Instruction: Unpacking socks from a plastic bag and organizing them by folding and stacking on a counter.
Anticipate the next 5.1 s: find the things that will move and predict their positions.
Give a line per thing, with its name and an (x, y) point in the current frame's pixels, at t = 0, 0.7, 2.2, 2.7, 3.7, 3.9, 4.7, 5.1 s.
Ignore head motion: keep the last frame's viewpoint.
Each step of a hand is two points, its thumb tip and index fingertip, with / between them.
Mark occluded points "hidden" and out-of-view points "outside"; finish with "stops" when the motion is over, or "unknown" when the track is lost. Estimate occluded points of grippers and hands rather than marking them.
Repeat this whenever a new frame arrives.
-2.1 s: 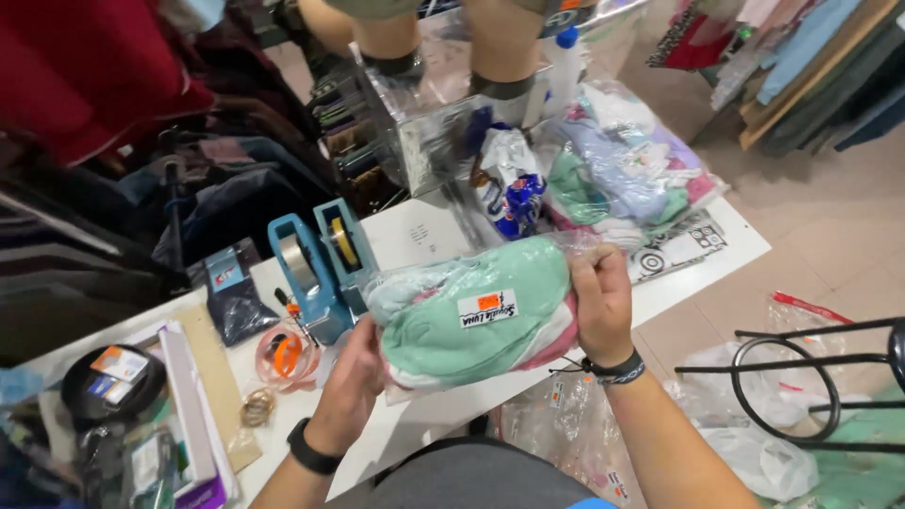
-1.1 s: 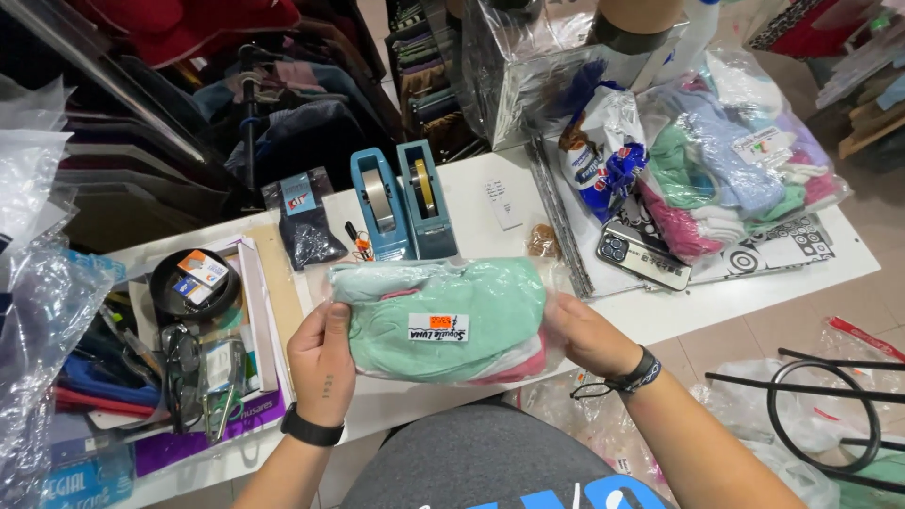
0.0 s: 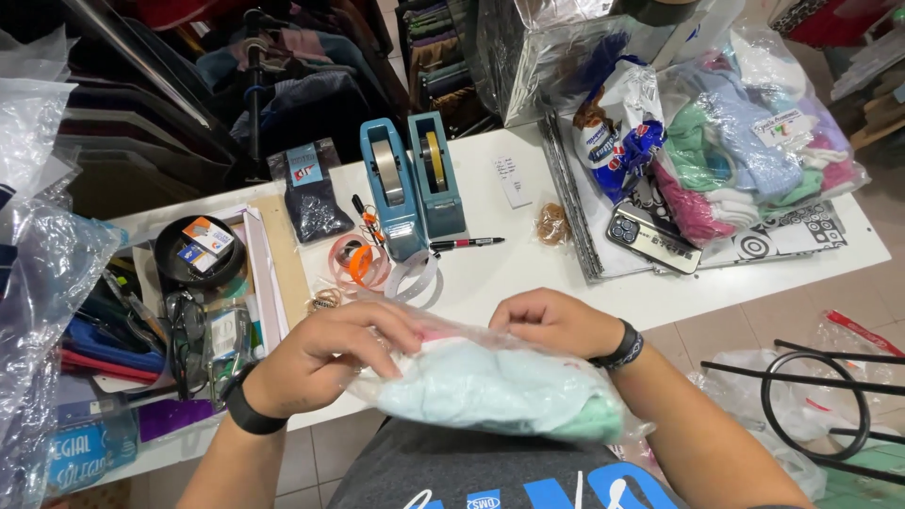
clear plastic sock bag: (488, 379) (472, 324) (493, 355) (482, 352) (478, 324) (480, 316) (504, 316) (530, 322)
stack of pastel socks: (488, 385) (486, 333) (498, 360) (492, 360) (493, 335) (499, 337) (511, 344) (529, 349)
left hand: (367, 344)/(396, 377) (462, 359)/(462, 325) (464, 328)/(484, 313) (464, 337)/(478, 323) (464, 352)/(473, 324) (477, 365)/(484, 310) (497, 390)/(499, 272) (497, 390)/(497, 313)
right hand: (499, 333)/(493, 345) (486, 341)/(515, 328) (505, 334)/(471, 331) (498, 357)/(488, 347) (508, 298)/(534, 297) (502, 272)/(498, 265) (516, 320)/(535, 252) (580, 248)/(569, 267)

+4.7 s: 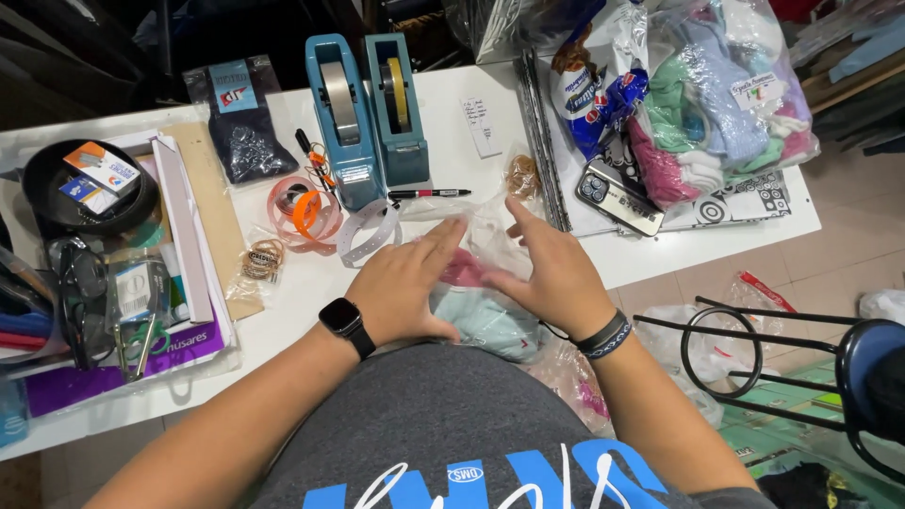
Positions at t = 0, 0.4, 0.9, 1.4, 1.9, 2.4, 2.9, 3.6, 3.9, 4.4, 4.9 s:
clear plastic sock bag: (478, 276) (504, 283) (520, 281) (477, 281) (480, 292) (492, 278) (621, 283) (632, 369) hidden hidden hidden
stack of pastel socks: (478, 304) (495, 308) (520, 309) (492, 309) (513, 301) (521, 273) (400, 267) (457, 306) (486, 323) (494, 345) (506, 350)
left hand: (461, 351)/(469, 225) (459, 350)/(462, 270) (507, 283)/(519, 269) (438, 307)/(449, 290) (501, 345)/(491, 283) (527, 302)/(527, 236) (393, 304)/(400, 259) (435, 340)/(452, 313) (457, 366)/(469, 303) (472, 378)/(493, 315) (481, 365)/(506, 307)
right hand: (484, 279)/(508, 205) (555, 204)/(541, 223) (529, 223)/(530, 247) (549, 306)/(540, 310) (549, 313)/(532, 314) (567, 280)/(552, 289) (724, 264)/(703, 284) (718, 337)/(740, 341) (558, 326)/(569, 275) (533, 311)/(533, 301) (529, 324)/(504, 267)

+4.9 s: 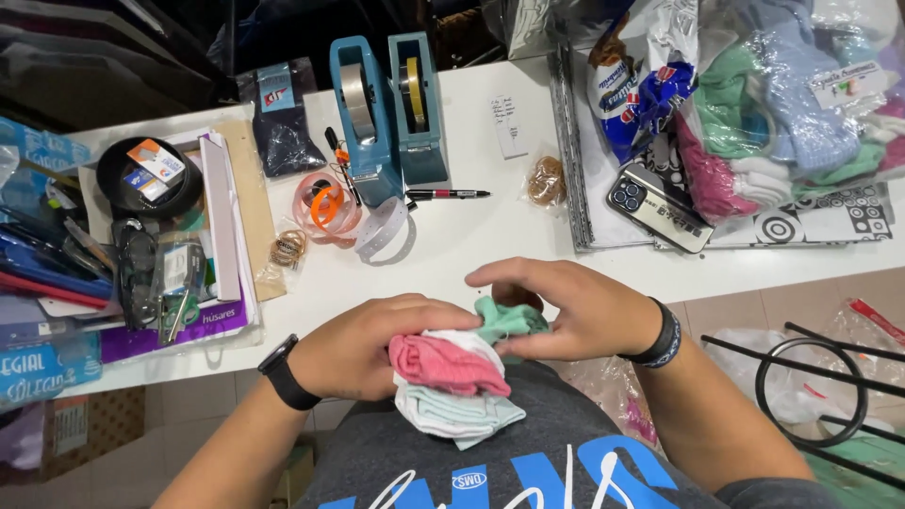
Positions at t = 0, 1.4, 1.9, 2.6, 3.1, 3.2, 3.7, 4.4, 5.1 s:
stack of pastel socks: (455, 368) (463, 263) (452, 263) (455, 257) (419, 251) stops
light blue sock pair: hidden (483, 273) (479, 274) (474, 273) (458, 282) (439, 289) (385, 277) (348, 275) (349, 277)
left hand: (443, 377)/(472, 321) (455, 298)/(463, 259) (429, 301)/(421, 292) (413, 285)/(411, 279) (415, 287)/(409, 248) (423, 313)/(429, 230) (394, 246)/(421, 246) (314, 264)/(352, 243) (335, 231)/(351, 224)
right hand: (500, 342)/(475, 280) (543, 245)/(546, 232) (524, 258)/(548, 246) (539, 246)/(557, 240) (509, 261)/(506, 251) (482, 280)/(471, 269) (383, 234)/(365, 228) (359, 294)/(367, 244) (359, 309)/(344, 278)

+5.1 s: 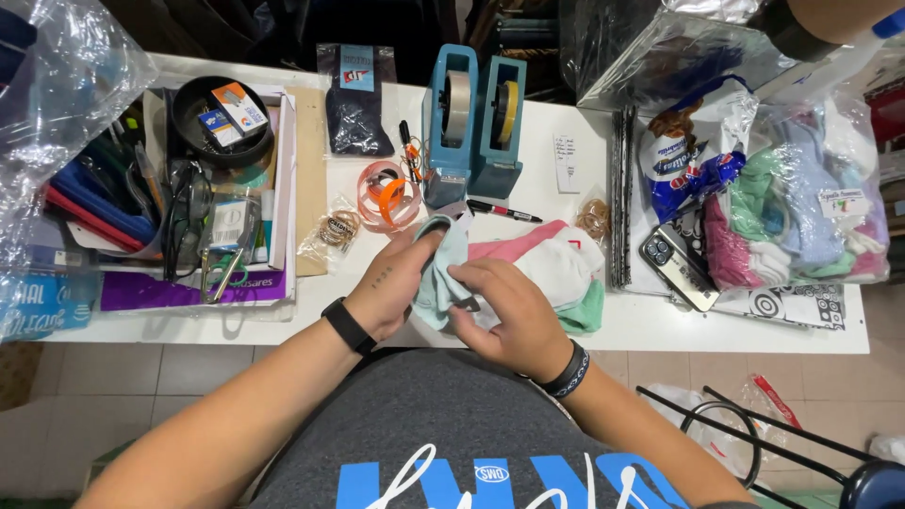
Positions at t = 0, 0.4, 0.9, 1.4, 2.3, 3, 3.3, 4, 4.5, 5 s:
light blue sock pair: (441, 271) (502, 278) (539, 274) (538, 277) (535, 279) stops
left hand: (442, 225)/(436, 221) (493, 263)/(492, 258) (495, 268)/(488, 248) (482, 285)/(461, 285) (472, 297)/(460, 280) (474, 287)/(464, 281) (469, 282)/(459, 281) (455, 275)/(445, 284) (467, 287)/(455, 279) (498, 287)/(488, 292)
right hand: (452, 305)/(448, 272) (575, 261)/(557, 249) (612, 263)/(620, 256) (605, 270)/(620, 254) (603, 263)/(611, 251) (602, 270)/(610, 255) (609, 268)/(614, 256) (587, 278)/(603, 257) (602, 260)/(605, 255) (556, 271)/(571, 267)

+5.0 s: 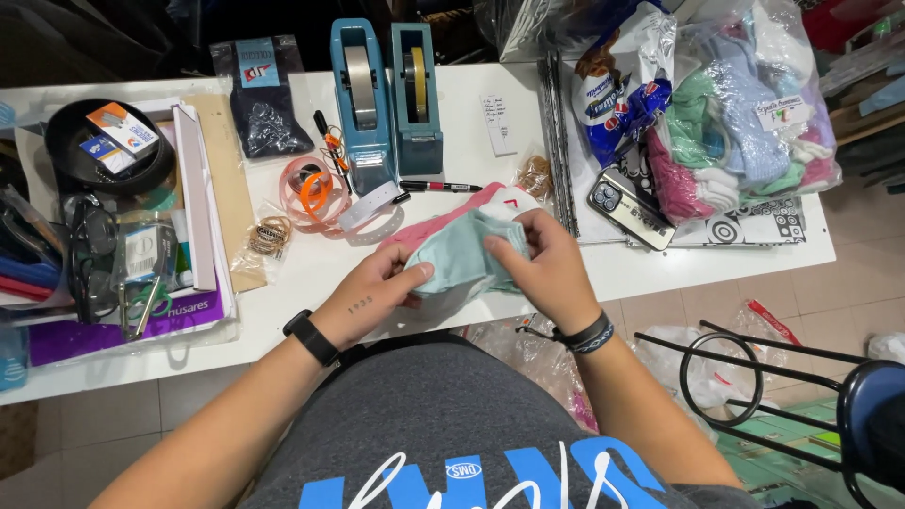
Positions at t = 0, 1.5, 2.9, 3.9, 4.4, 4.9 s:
light blue sock pair: (464, 250) (325, 309) (273, 295) (287, 293) stops
white sock pair: (460, 294) (460, 294) (455, 256) (476, 246) (490, 246) (467, 245)
left hand: (432, 266)/(428, 273) (297, 312)/(286, 287) (360, 307)/(360, 293) (427, 298)/(407, 301) (471, 303)/(475, 259) (426, 268)/(429, 260)
right hand: (493, 239)/(509, 232) (358, 324)/(358, 267) (508, 212)/(519, 183) (512, 214)/(519, 190) (512, 237)/(504, 212) (511, 230)/(525, 216)

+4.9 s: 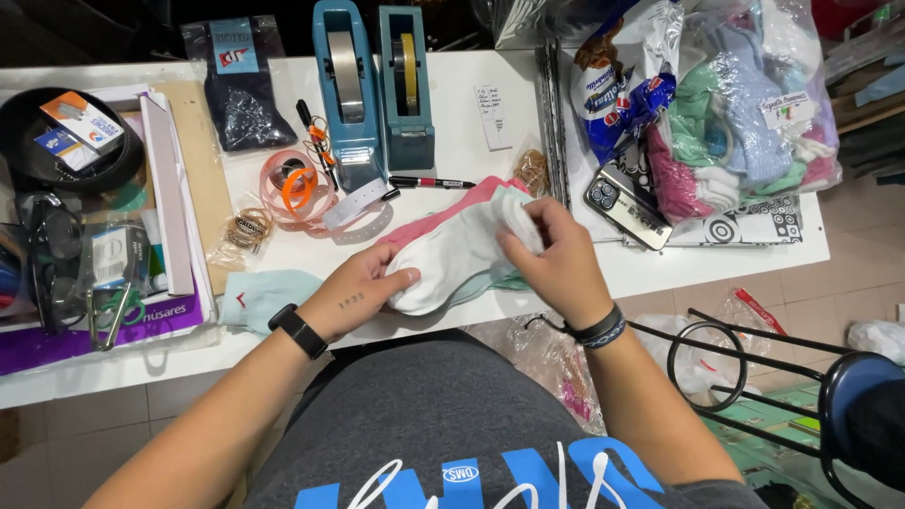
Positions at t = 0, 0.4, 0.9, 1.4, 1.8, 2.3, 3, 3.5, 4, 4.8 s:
white sock pair: (455, 254) (429, 270) (413, 302) (307, 295) (282, 310) (292, 306) (245, 295) (276, 304) stops
light blue sock pair: (488, 283) (488, 283) (488, 283) (488, 283) (488, 283) (488, 283) (444, 270) (469, 253) (468, 258) (508, 235)
left hand: (413, 272)/(417, 263) (412, 246)/(422, 259) (382, 298)/(408, 270) (259, 286)/(257, 253) (236, 299)/(230, 271) (247, 294)/(237, 262) (332, 327)/(338, 279) (413, 302)/(396, 292) (413, 288)/(406, 297) (491, 270)/(488, 257)
right hand: (502, 235)/(518, 219) (415, 305)/(428, 271) (430, 282)/(427, 235) (332, 305)/(333, 273) (292, 329)/(294, 285) (306, 316)/(313, 274) (466, 210)/(467, 197) (515, 220)/(524, 186) (519, 215)/(531, 192) (518, 222)/(517, 197)

